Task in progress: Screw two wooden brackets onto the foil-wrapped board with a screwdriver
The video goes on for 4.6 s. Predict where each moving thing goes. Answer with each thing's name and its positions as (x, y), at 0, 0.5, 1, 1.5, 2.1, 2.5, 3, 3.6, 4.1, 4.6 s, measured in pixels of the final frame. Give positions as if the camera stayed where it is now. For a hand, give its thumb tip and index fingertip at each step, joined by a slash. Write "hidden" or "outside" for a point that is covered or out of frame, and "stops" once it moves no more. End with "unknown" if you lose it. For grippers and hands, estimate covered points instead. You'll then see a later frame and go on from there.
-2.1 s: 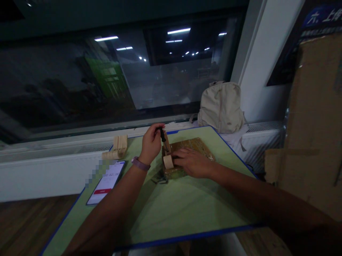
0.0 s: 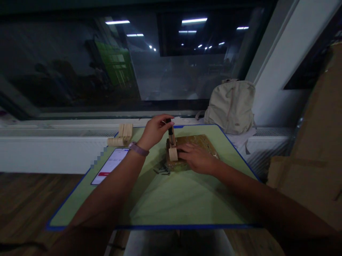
left hand: (173, 123)/(174, 118) (176, 121)/(175, 124) (167, 117)/(172, 123) (169, 117)/(172, 125) (168, 118)/(172, 125) (167, 117)/(166, 122) (170, 118)/(172, 120) (172, 119)/(171, 122) (169, 117)/(171, 120) (172, 119)/(172, 120)

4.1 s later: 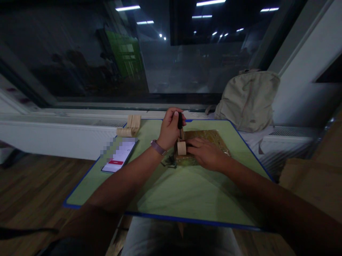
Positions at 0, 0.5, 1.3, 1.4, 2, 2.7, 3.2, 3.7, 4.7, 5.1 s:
left hand: (179, 109)/(181, 113) (183, 111)/(182, 112) (186, 115)/(184, 114) (186, 115)/(184, 115) (184, 115)/(183, 114) stops

